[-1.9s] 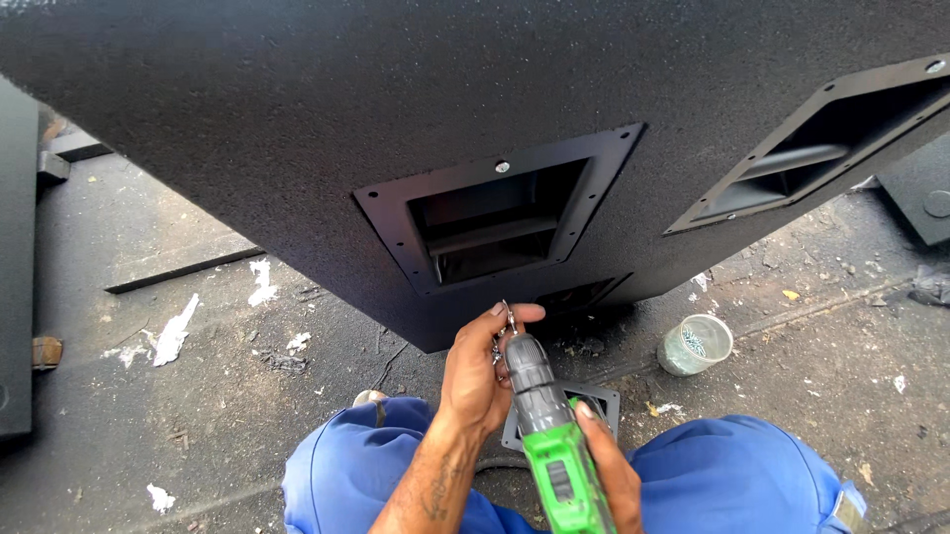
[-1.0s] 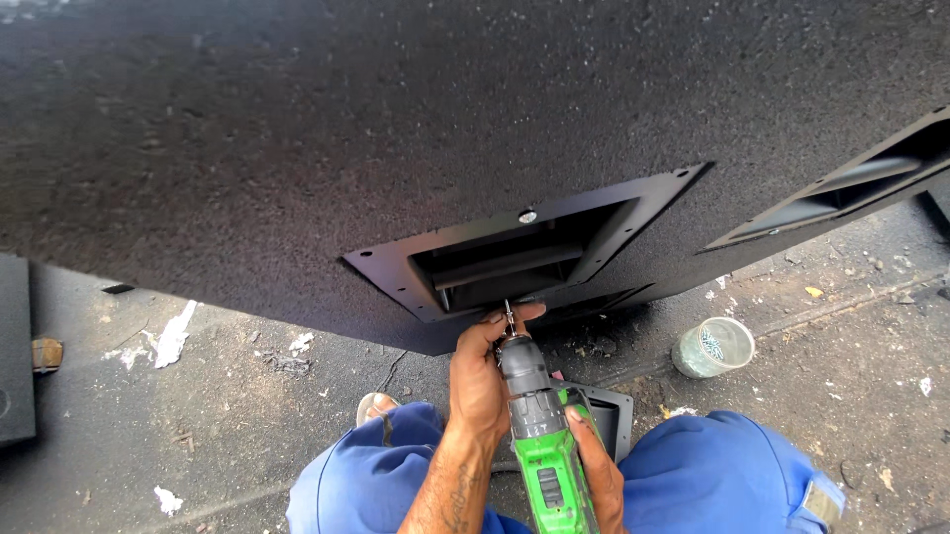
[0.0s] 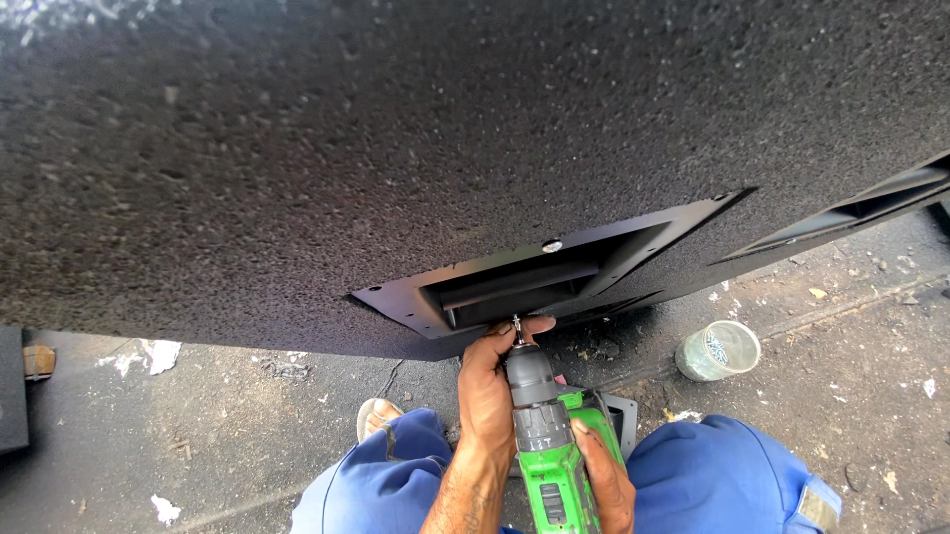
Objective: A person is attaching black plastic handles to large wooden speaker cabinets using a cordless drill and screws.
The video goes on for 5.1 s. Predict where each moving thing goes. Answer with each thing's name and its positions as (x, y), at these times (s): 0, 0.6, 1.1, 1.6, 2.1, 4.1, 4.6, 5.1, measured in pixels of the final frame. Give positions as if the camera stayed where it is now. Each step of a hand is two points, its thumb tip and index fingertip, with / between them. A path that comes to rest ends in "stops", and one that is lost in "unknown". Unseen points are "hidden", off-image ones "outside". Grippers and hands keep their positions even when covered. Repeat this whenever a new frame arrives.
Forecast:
green cordless drill: (552, 452) (550, 460) outside outside hidden hidden hidden outside
black plastic recessed handle: (615, 423) (615, 423) (615, 423) (593, 439) (572, 427) (594, 317) stops
handful of screws: hidden hidden (565, 379) hidden hidden (567, 343) (564, 356) (561, 370)
left hand: (511, 330)/(542, 332) (536, 350)/(537, 355) (573, 353)/(589, 345) (584, 384)/(560, 404) (577, 436)/(551, 432) (578, 319)/(582, 321) (561, 355)/(573, 358) (565, 354)/(577, 351)
right hand: (614, 448)/(629, 461) (561, 459)/(571, 418) outside/(824, 503) outside unknown

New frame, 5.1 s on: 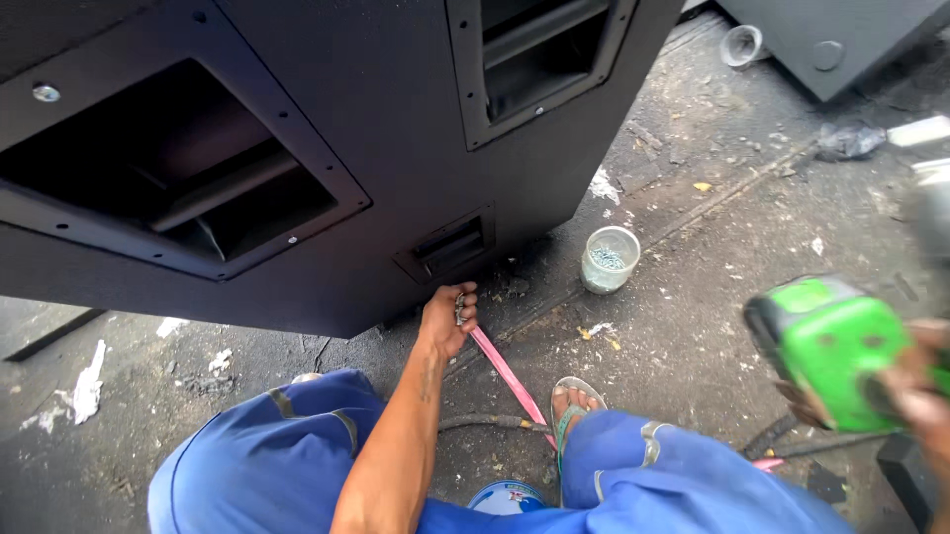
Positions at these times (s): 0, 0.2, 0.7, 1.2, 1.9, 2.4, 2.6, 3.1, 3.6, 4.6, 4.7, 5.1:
green cordless drill: (853, 349) (690, 342) (566, 365) (567, 359) (523, 343) (518, 334) (519, 335) (520, 344) (519, 341) (517, 334) (514, 334) (522, 346)
handful of screws: (460, 309) (472, 323) hidden hidden hidden hidden hidden hidden hidden hidden hidden (455, 328)
silver screw: hidden hidden (470, 312) (479, 311) (467, 291) (461, 283) (461, 283) (465, 276) (464, 276) (465, 270) stops
left hand: (460, 293)/(472, 287) (481, 302)/(491, 289) (468, 307)/(471, 302) (476, 299)/(480, 304) (469, 284)/(476, 283) (464, 277)/(471, 276) (464, 279)/(472, 278) (493, 305)/(493, 328) (492, 305)/(489, 326) (489, 296)/(483, 315) (487, 298)/(478, 315) (455, 312)/(466, 311)
right hand: (853, 381)/(854, 333) (685, 357)/(701, 298) (558, 384)/(560, 328) (557, 378)/(558, 325) (526, 334)/(499, 319) (515, 327)/(492, 312) (516, 324)/(491, 310) (517, 327)/(492, 313) (515, 327)/(490, 313) (516, 314)/(489, 305) (516, 315)/(487, 305) (515, 349)/(503, 304)

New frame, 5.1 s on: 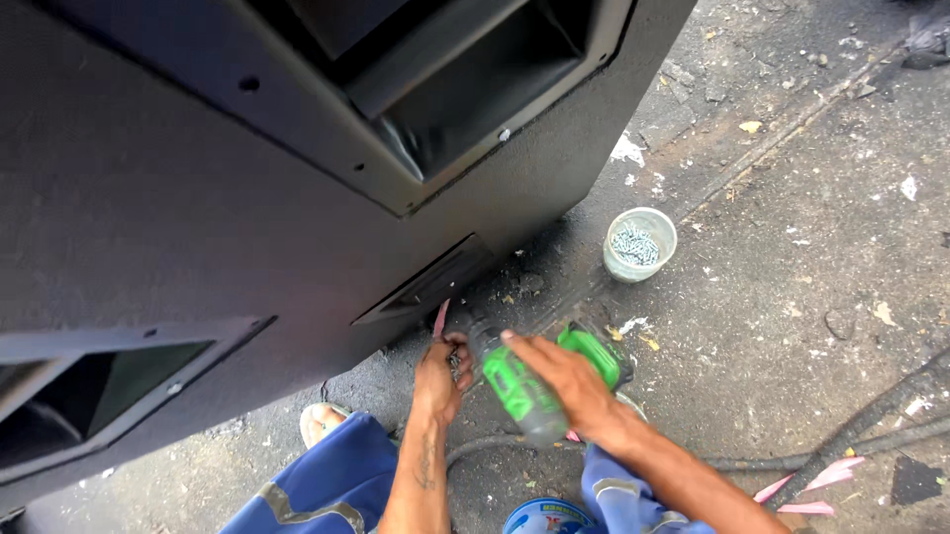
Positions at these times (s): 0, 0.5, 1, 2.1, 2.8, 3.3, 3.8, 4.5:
green cordless drill: (531, 386) (601, 417) (569, 417) (514, 397) (510, 385) (505, 385) (498, 387) (495, 388)
handful of screws: (453, 360) (464, 357) (447, 366) (424, 334) hidden hidden hidden hidden
silver screw: hidden hidden (450, 336) (419, 298) (414, 286) stops
left hand: (451, 341)/(463, 338) (457, 335)/(480, 319) (446, 326)/(446, 311) (424, 297)/(440, 290) (420, 288)/(436, 279) (423, 288)/(439, 280) stops
right hand: (524, 388)/(503, 336) (587, 445)/(588, 362) (549, 442)/(564, 364) (506, 406)/(520, 346) (500, 393)/(516, 335) (507, 384)/(513, 339) (498, 385)/(504, 344) (494, 376)/(492, 341)

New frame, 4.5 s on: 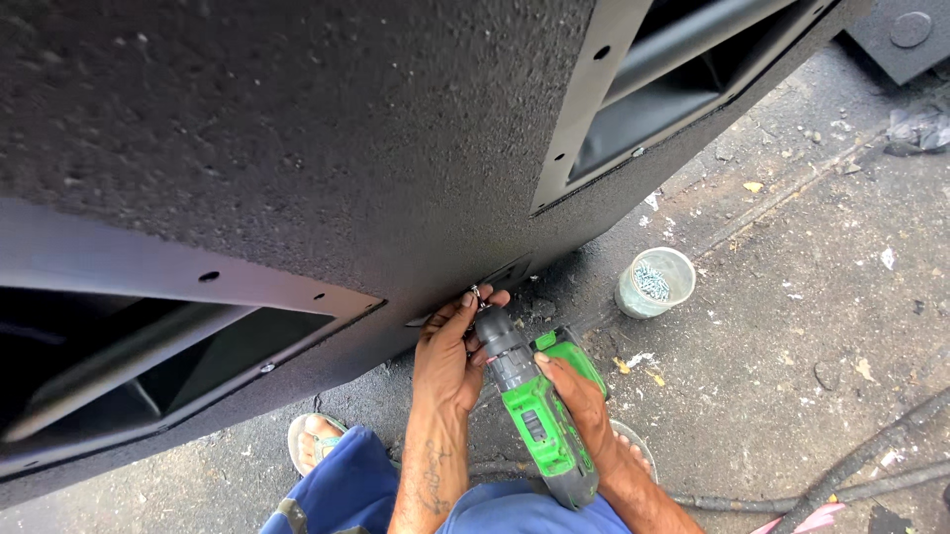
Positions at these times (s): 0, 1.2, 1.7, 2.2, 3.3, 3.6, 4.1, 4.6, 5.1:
green cordless drill: (537, 408) (535, 406) (613, 438) (617, 429) (564, 382) (563, 379) (561, 375) (563, 369) (553, 372)
handful of screws: hidden (465, 371) (479, 377) (500, 372) hidden hidden hidden hidden (492, 339)
silver screw: hidden hidden (497, 346) (534, 340) (534, 284) (529, 276) stops
left hand: (475, 293)/(488, 290) (466, 345)/(476, 327) (491, 343)/(495, 325) (515, 333)/(518, 333) (519, 291)/(526, 291) (518, 287)/(522, 286) (541, 302)/(533, 304) (548, 301)/(537, 310) (498, 319)/(509, 311)
right hand: (533, 396)/(541, 360) (534, 407)/(545, 359) (587, 463)/(604, 380) (597, 451)/(609, 374) (545, 388)/(528, 381) (543, 383)/(522, 372) (535, 383)/(523, 373) (534, 380)/(526, 370) (527, 378)/(518, 368)

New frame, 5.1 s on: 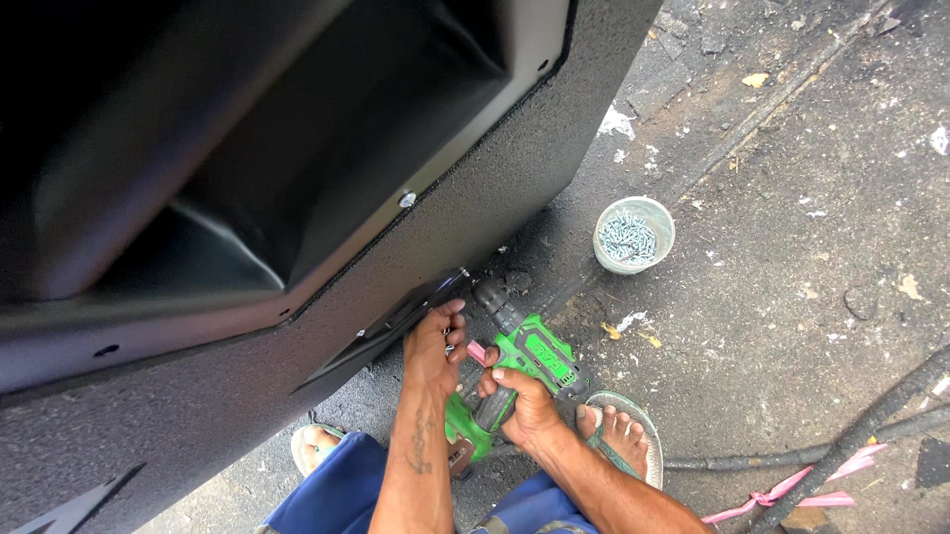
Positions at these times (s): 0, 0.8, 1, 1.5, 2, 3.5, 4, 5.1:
green cordless drill: (525, 360) (560, 405) (564, 420) (563, 429) (560, 424) (529, 384) (529, 379) (520, 371)
handful of screws: (447, 341) (435, 365) hidden hidden hidden hidden hidden hidden
silver screw: hidden hidden (455, 339) (454, 351) (458, 343) (452, 280) stops
left hand: (450, 318)/(462, 305) (447, 332)/(446, 319) (448, 330)/(449, 334) (449, 333)/(450, 340) (462, 320)/(444, 335) (455, 279)/(470, 280) (455, 278)/(470, 277) (448, 316)/(446, 308)
right hand: (496, 374)/(488, 361) (523, 430)/(516, 398) (530, 447)/(525, 415) (532, 456)/(523, 423) (528, 442)/(522, 416) (490, 398)/(495, 369) (490, 394)/(490, 374) (483, 386)/(484, 369)

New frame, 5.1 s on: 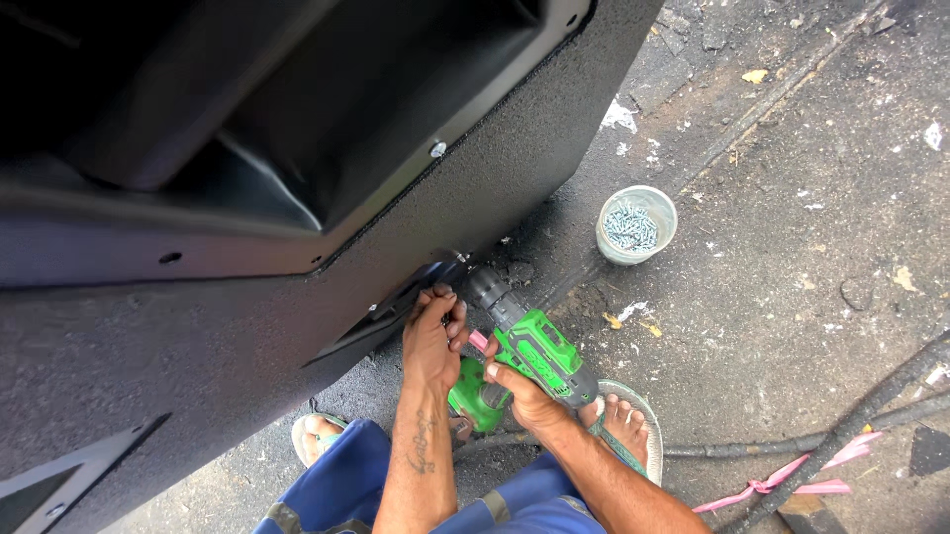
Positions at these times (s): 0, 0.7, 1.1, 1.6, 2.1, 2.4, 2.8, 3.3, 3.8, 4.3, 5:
green cordless drill: (525, 353) (572, 386) (571, 393) (554, 388) (539, 369) (538, 368) (537, 365) (538, 361) (533, 358) (553, 369) (585, 409)
silver screw: (460, 257) (455, 281) (455, 281) (455, 281) (455, 281) (455, 281) (455, 281) (455, 281) (455, 281) (455, 281) hidden
silver screw: hidden (452, 290) (462, 302) (468, 277) (453, 252) (455, 254) (452, 252) (452, 252) (455, 250) (448, 246) (448, 246)
left hand: (454, 298)/(453, 290) (446, 296)/(450, 298) (453, 297)/(452, 311) (464, 270)/(470, 281) (455, 259)/(473, 258) (455, 262)/(473, 257) (453, 261)/(470, 254) (455, 261)/(471, 253) (449, 294)/(458, 273) (445, 293)/(443, 285) (441, 278)/(449, 271)
right hand: (488, 368)/(490, 352) (533, 406)/(525, 380) (538, 421)/(528, 399) (520, 404)/(549, 330) (503, 382)/(536, 315) (501, 382)/(535, 315) (502, 378)/(535, 313) (507, 375)/(539, 307) (510, 365)/(537, 300) (537, 391)/(556, 307) (548, 433)/(570, 342)

